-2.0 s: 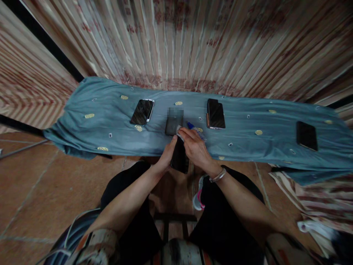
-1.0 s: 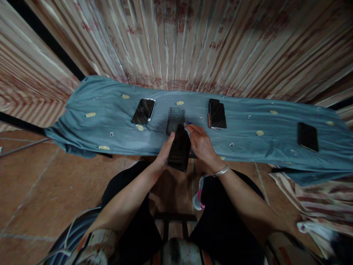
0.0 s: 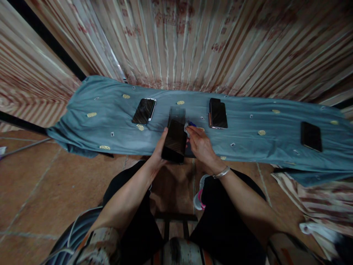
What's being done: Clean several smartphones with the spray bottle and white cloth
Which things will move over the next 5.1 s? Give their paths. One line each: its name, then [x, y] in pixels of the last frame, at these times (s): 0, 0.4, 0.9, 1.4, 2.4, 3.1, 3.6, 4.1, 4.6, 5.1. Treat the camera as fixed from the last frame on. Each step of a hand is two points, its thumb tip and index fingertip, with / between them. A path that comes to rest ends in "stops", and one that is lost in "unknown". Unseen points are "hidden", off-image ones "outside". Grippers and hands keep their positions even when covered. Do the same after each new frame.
black smartphone: [175, 141] [174, 140] [173, 138] [170, 136] [173, 134] [178, 142] [183, 148] [181, 146] [180, 141] [179, 140]
white cloth: [186, 129] [184, 131] [181, 135] [178, 142] [171, 148] [178, 134] [185, 126] [186, 126] stops
left hand: [167, 129]/[183, 130] [166, 128]/[181, 130] [165, 127]/[178, 128] [161, 125]/[179, 128] [164, 125]/[180, 128] [173, 130]/[182, 131] [181, 131]/[188, 135] [178, 131]/[185, 133] [174, 128]/[184, 130] [172, 128]/[185, 129]
right hand: [191, 136]/[182, 128] [190, 138]/[180, 132] [188, 142]/[176, 136] [184, 149]/[172, 142] [179, 161]/[166, 151] [185, 142]/[173, 134] [191, 135]/[181, 125] [192, 134]/[183, 123] stops

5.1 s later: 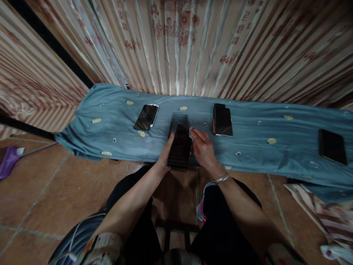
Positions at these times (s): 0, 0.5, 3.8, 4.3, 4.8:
black smartphone: [180, 147] [183, 154] hidden hidden [182, 134]
white cloth: [191, 133] [190, 133] [189, 129] [180, 136] [175, 148]
right hand: [195, 141]/[187, 130] [195, 140]/[186, 131] [194, 134]/[185, 125] [186, 142]/[174, 134] [181, 153]/[169, 146]

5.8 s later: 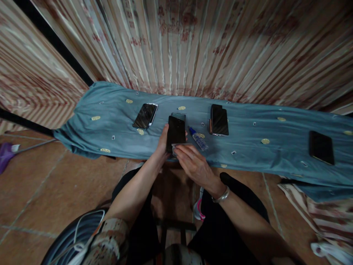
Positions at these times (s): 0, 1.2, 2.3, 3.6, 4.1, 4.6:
black smartphone: [176, 134] [175, 140] [179, 147] [169, 145] [169, 140] [169, 135]
white cloth: [174, 149] [186, 142] [193, 136] [188, 141] [185, 145] [186, 162]
left hand: [166, 126]/[184, 126] [169, 130]/[178, 127] [173, 134]/[184, 134] [163, 132]/[178, 134] [161, 129]/[175, 129] [158, 126]/[176, 126]
right hand: [180, 158]/[171, 149] [188, 143]/[185, 139] [193, 133]/[191, 131] [185, 132]/[183, 134] [183, 131]/[179, 135] [174, 144]/[174, 154]

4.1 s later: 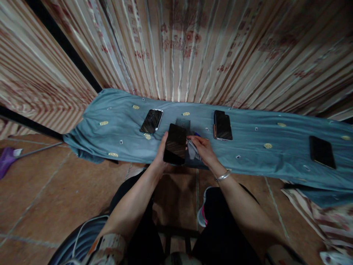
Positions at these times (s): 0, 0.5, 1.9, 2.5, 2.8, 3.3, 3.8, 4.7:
black smartphone: [176, 144] [175, 139] [181, 131] [181, 132] [181, 132] [182, 131] [180, 130] [184, 127]
white cloth: [192, 149] [194, 166] [192, 152] [190, 151] [192, 153] [193, 153] [193, 153] [199, 156]
left hand: [168, 133]/[182, 134] [165, 130]/[181, 131] [170, 136]/[181, 138] [176, 139]/[178, 142] [177, 143]/[175, 146] [174, 137]/[172, 130] [176, 129]/[174, 127] [179, 130]/[175, 125]
right hand: [190, 136]/[185, 139] [182, 148]/[181, 157] [185, 134]/[185, 142] [184, 136]/[185, 142] [182, 141]/[184, 138] [189, 143]/[189, 140] [185, 140]/[187, 137] [188, 138]/[189, 146]

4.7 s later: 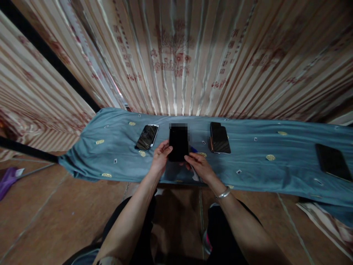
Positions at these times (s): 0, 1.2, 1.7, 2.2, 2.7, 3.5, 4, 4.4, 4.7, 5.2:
black smartphone: [179, 144] [178, 152] [193, 168] [196, 165] [187, 154] [214, 139] [222, 137] stops
clear phone case: [179, 142] [177, 152] [194, 168] [197, 166] [188, 154] hidden hidden hidden hidden hidden
white cloth: [196, 174] [201, 184] [213, 170] [216, 175] [220, 186] [233, 169] [239, 163] [235, 162] [233, 161] [228, 160]
left hand: [174, 147]/[170, 142] [167, 142]/[173, 140] [191, 159]/[192, 155] [192, 156]/[193, 151] [178, 147]/[180, 145] [217, 152]/[210, 139] [223, 149]/[217, 136] [223, 149]/[217, 136] [222, 151]/[219, 139] [222, 147]/[219, 137]
right hand: [183, 156]/[186, 163] [187, 166]/[190, 175] [207, 149]/[201, 147] [204, 152]/[202, 153] [199, 169]/[200, 173] [222, 149]/[224, 155] [230, 145]/[231, 150] [230, 146]/[228, 152] [230, 149]/[228, 148] [230, 145]/[226, 141]

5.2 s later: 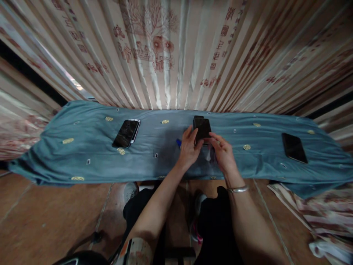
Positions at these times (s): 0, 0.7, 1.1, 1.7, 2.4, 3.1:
white cloth: [208, 153] [168, 155] [154, 156] [148, 154] stops
spray bottle with blue cap: [179, 144] [179, 144] [179, 146] [156, 161] [151, 162] [169, 151]
left hand: [203, 140]/[200, 131] [169, 153]/[166, 154] [153, 152]/[152, 152] [146, 149]/[146, 149] [147, 160]/[145, 146] [149, 158]/[145, 147]
right hand: [209, 138]/[206, 134] [180, 136]/[180, 131] [180, 149]/[179, 145] [157, 149]/[154, 150] [150, 161]/[144, 152] [166, 152]/[164, 139]

